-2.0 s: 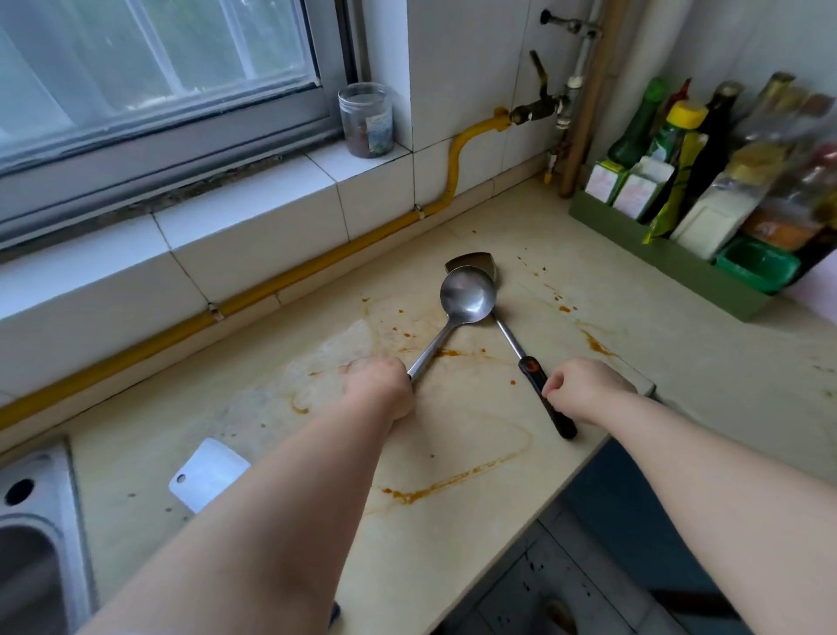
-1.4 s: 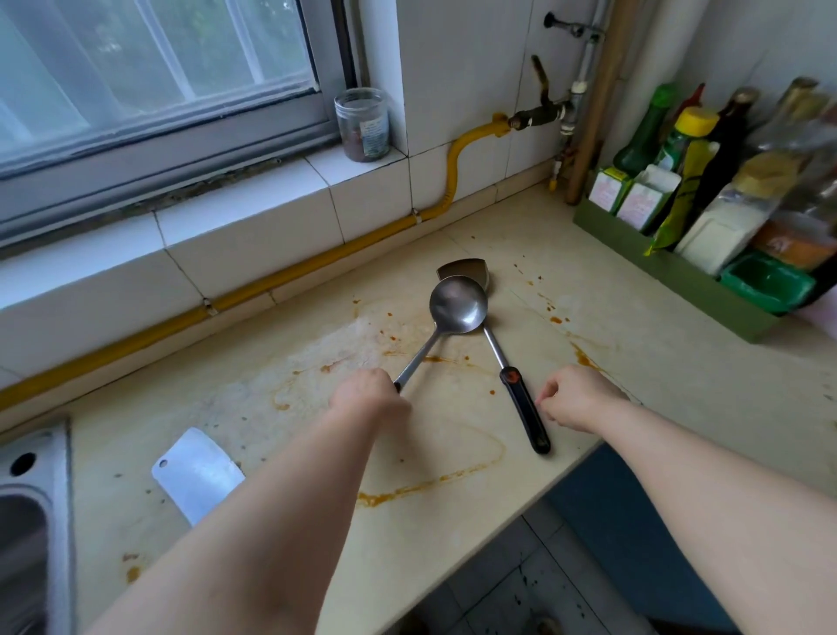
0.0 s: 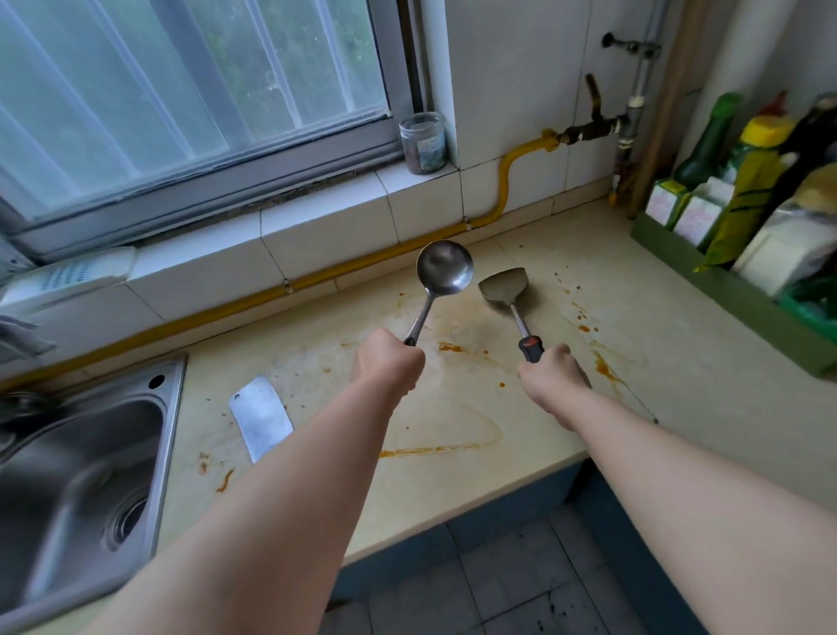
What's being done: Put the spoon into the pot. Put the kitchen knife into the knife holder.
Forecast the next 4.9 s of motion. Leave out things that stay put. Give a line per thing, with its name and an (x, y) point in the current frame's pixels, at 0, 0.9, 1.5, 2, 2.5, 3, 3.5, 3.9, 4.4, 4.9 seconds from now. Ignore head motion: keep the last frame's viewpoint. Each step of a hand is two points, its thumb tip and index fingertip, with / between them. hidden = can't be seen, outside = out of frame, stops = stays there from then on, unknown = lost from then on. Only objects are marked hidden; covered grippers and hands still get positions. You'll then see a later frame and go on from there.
steel ladle spoon: (432, 296) (630, 373) hidden hidden hidden hidden hidden hidden hidden hidden
metal spatula with black handle: (517, 316) outside hidden hidden hidden hidden hidden hidden hidden hidden
left hand: (412, 357)/(409, 357) (565, 475)/(561, 465) unknown
right hand: (530, 361)/(547, 362) (789, 624)/outside unknown

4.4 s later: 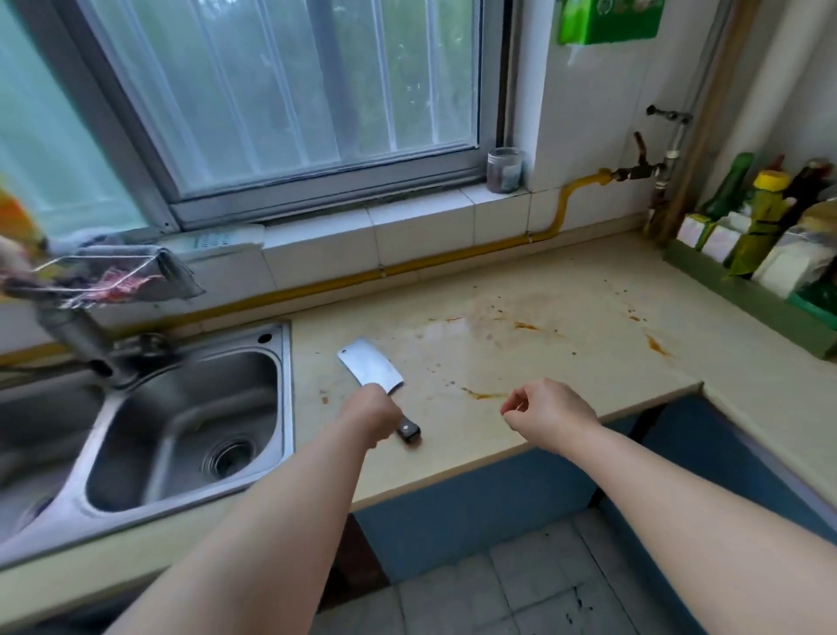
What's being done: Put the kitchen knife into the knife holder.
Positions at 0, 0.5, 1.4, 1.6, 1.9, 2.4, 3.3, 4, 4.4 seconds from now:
cleaver kitchen knife with black handle: (375, 374) (378, 374) (401, 286) (459, 270) (534, 274) (716, 267) outside outside outside
left hand: (391, 419)/(392, 421) (399, 416)/(392, 407) (385, 285)/(380, 274) (433, 242)/(438, 230) (532, 217)/(540, 211) (729, 216)/(742, 192) outside outside outside
right hand: (513, 405)/(502, 411) (505, 382)/(498, 387) (484, 301)/(479, 305) (495, 259)/(482, 251) (535, 247)/(534, 244) (728, 232)/(734, 230) outside outside outside

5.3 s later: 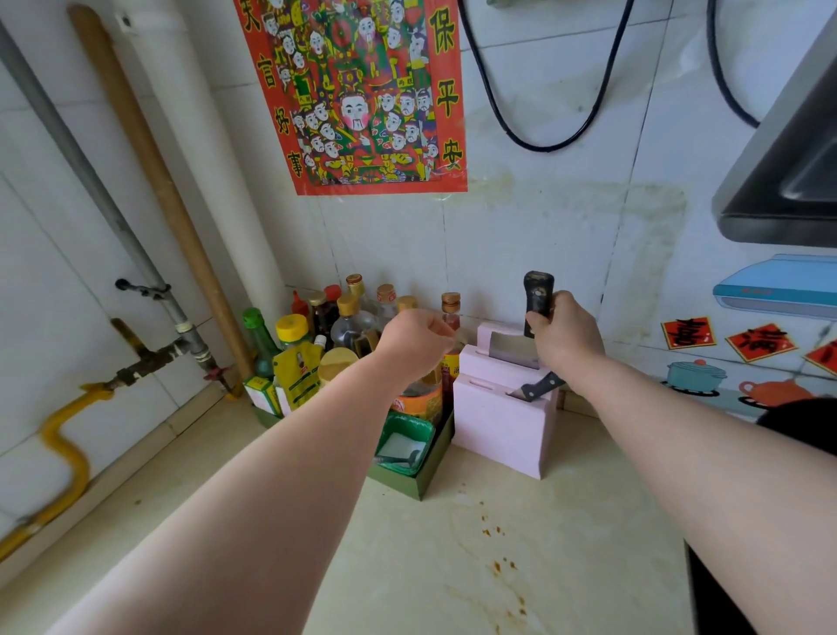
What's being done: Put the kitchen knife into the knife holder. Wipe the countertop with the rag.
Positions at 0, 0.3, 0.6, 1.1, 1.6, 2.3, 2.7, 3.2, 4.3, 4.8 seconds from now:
left hand: (448, 337)/(454, 340) (447, 342)/(452, 345) (415, 351)/(422, 353) (175, 471)/(188, 477) outside unknown
right hand: (535, 309)/(544, 308) (533, 336)/(537, 314) (519, 318)/(510, 289) (267, 432)/(249, 442) outside unknown

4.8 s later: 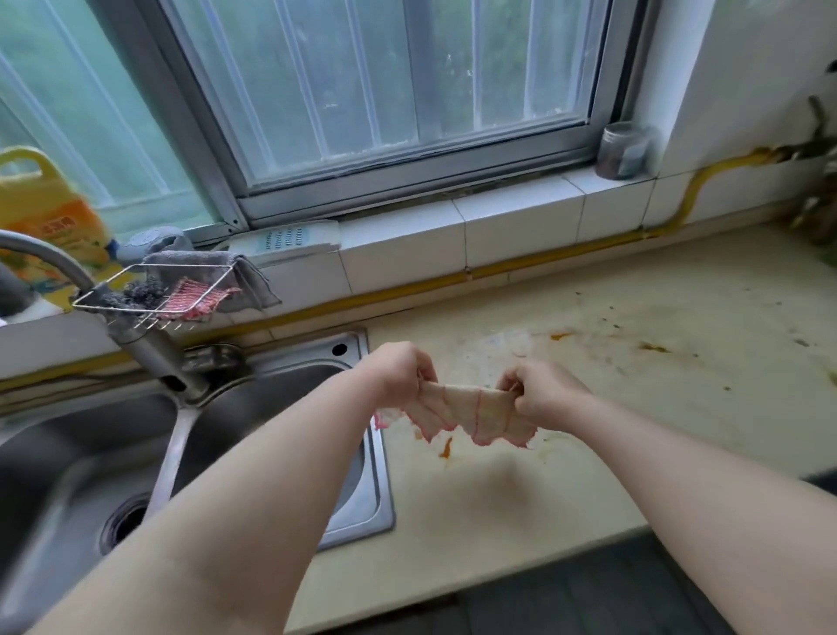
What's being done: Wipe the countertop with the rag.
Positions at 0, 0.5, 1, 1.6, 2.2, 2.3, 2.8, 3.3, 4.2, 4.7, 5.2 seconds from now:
white rag with pink edging: (464, 412) (467, 486) (446, 462) (420, 368) (421, 354) (426, 366) (443, 403) (584, 400) (471, 471) (496, 369) (565, 315)
left hand: (413, 384)/(432, 386) (433, 469)/(440, 448) (473, 483)/(448, 436) (443, 382)/(426, 351) (434, 368)/(422, 338) (437, 382)/(425, 348) (484, 391)/(437, 375) (633, 421)/(600, 380) (524, 481)/(470, 433) (539, 377)/(500, 342) (605, 330)/(575, 296)
right hand: (529, 414)/(498, 401) (512, 456)/(489, 450) (495, 470)/(472, 444) (446, 375)/(437, 361) (455, 372)/(444, 365) (455, 383)/(451, 383) (567, 400)/(538, 397) (688, 429)/(654, 425) (627, 421)/(599, 426) (629, 370)/(604, 372) (634, 345)/(612, 346)

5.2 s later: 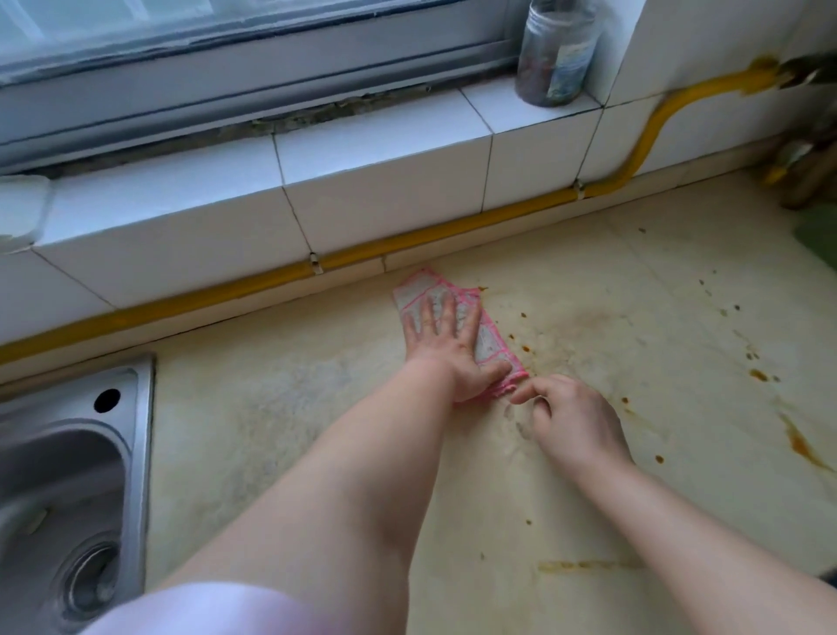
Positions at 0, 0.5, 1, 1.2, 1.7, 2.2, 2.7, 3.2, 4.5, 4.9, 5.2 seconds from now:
white rag with pink edging: (458, 330) (253, 360) (344, 336) (435, 311) (618, 345) (473, 381) (499, 435) (693, 455) outside outside (347, 601)
left hand: (508, 361)/(474, 299) (296, 354)/(242, 319) (386, 341)/(344, 294) (475, 327)/(438, 273) (659, 384)/(630, 314) (522, 403)/(476, 340) (562, 446)/(492, 387) (758, 511)/(701, 417) outside outside/(322, 582) outside/(404, 546)
right hand: (541, 403)/(512, 399) (428, 375)/(402, 377) (512, 362)/(486, 364) (582, 359)/(551, 359) (716, 368)/(682, 340) (653, 378)/(617, 354) (753, 405)/(700, 368) (829, 444)/(771, 399) outside/(503, 609) outside/(506, 614) (652, 623)/(598, 566)

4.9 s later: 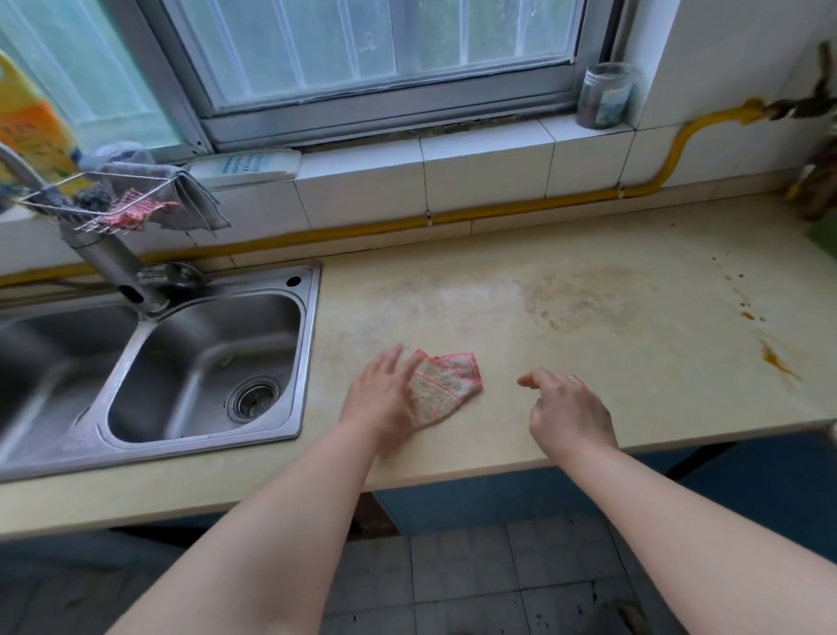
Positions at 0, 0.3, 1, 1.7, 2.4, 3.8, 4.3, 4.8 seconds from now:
white rag with pink edging: (432, 389) (427, 378) (624, 320) (623, 253) (684, 214) (790, 377) (670, 333) (716, 274)
left hand: (409, 391)/(420, 343) (481, 406)/(464, 364) (694, 355)/(663, 317) (681, 273)/(654, 249) (745, 230)/(715, 212) outside (746, 371)/(705, 328) (780, 312)/(753, 279)
right hand: (550, 394)/(523, 368) (615, 391)/(586, 366) (775, 349)/(742, 332) (769, 303)/(742, 290) (812, 288)/(793, 275) outside outside outside

